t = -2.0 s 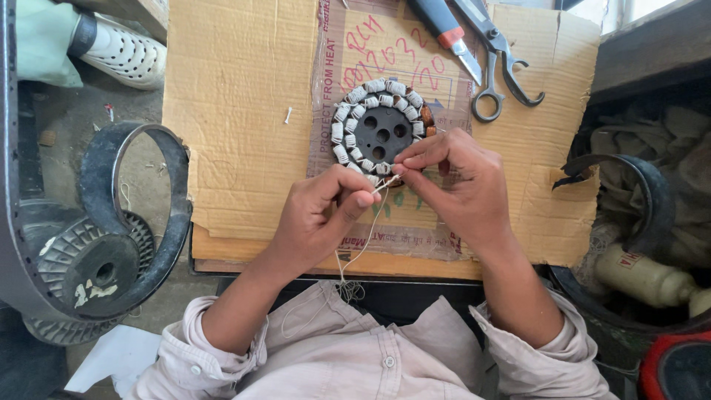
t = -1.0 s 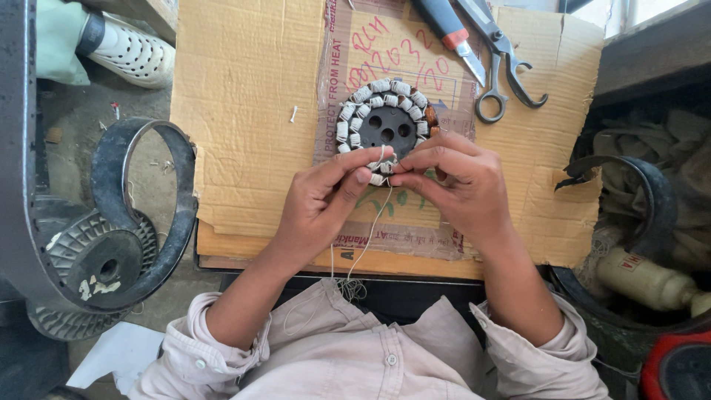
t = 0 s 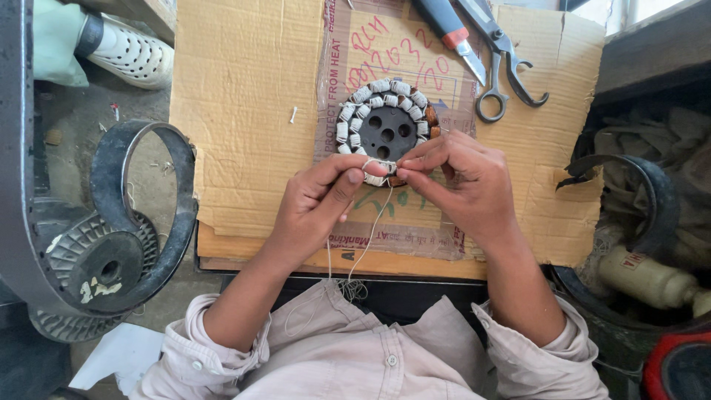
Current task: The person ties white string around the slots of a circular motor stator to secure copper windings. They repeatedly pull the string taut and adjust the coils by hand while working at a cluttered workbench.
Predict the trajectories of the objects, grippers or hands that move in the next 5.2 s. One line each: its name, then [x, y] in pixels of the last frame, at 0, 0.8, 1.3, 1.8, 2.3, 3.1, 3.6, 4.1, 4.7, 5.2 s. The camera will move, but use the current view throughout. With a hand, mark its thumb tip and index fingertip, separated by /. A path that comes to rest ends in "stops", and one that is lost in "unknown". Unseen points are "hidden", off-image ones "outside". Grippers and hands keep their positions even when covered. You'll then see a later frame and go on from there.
white string: [378, 217] [378, 219] [380, 219] [379, 220] [381, 218] [379, 228] [422, 226] [399, 204] [385, 225] [389, 245]
left hand: [361, 174]/[380, 168] [369, 177]/[387, 159] [379, 179]/[398, 151] [374, 179]/[401, 142] [384, 181]/[404, 155] [398, 184]/[402, 173] [393, 216]/[406, 204] [383, 238]/[395, 215] [370, 229]/[383, 210] [372, 237]/[387, 208]
right hand: [403, 174]/[411, 168] [401, 167]/[415, 162] [397, 164]/[410, 159] [401, 177]/[409, 152] [402, 203]/[409, 194] [406, 208]/[419, 207] [521, 346]/[518, 349] [481, 376]/[487, 374] [401, 267]/[397, 260] [403, 249]/[418, 242]

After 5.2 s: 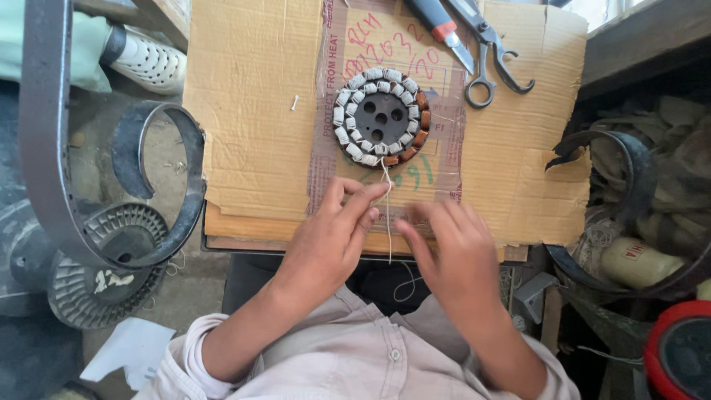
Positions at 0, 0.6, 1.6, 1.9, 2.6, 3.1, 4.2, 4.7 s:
white string: [389, 222] [375, 234] [401, 203] [388, 211] [385, 209] [386, 218] [385, 218] [386, 227]
left hand: [373, 215]/[386, 188] [366, 218]/[382, 208] [392, 218]/[400, 197] [379, 213]/[383, 192] [372, 209]/[380, 180] [371, 205]/[382, 183] [375, 208]/[386, 192] [384, 214]/[391, 192]
right hand: [403, 229]/[417, 222] [398, 274]/[402, 269] [395, 196]/[399, 181] [408, 225]/[414, 223] [397, 186]/[410, 190] [404, 226]/[416, 225] [395, 205]/[403, 202] [399, 193]/[404, 178]

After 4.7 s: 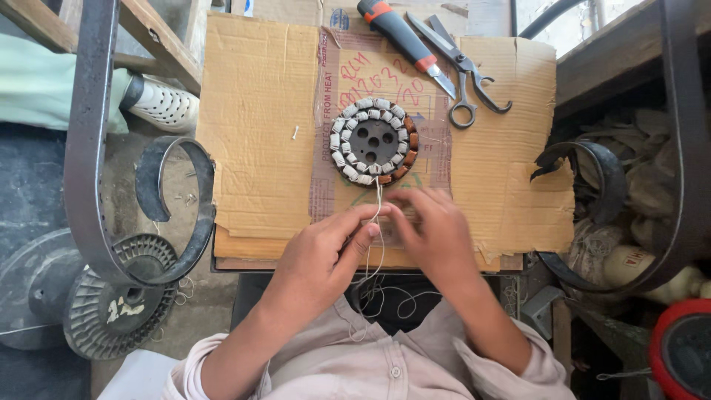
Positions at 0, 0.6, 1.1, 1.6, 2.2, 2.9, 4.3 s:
white string: [380, 242] [369, 254] [369, 254] [369, 241] [377, 256] [369, 242] [374, 229]
left hand: [376, 228]/[382, 209] [377, 230]/[381, 215] [375, 220]/[385, 197] [361, 201]/[383, 182] [368, 198]/[385, 183] [365, 178]/[364, 162] [367, 204]/[364, 191]
right hand: [391, 212]/[395, 198] [408, 233]/[415, 225] [374, 352]/[378, 344] [375, 231]/[385, 220] [371, 350]/[381, 342] [364, 300]/[373, 296] [435, 286]/[425, 256]

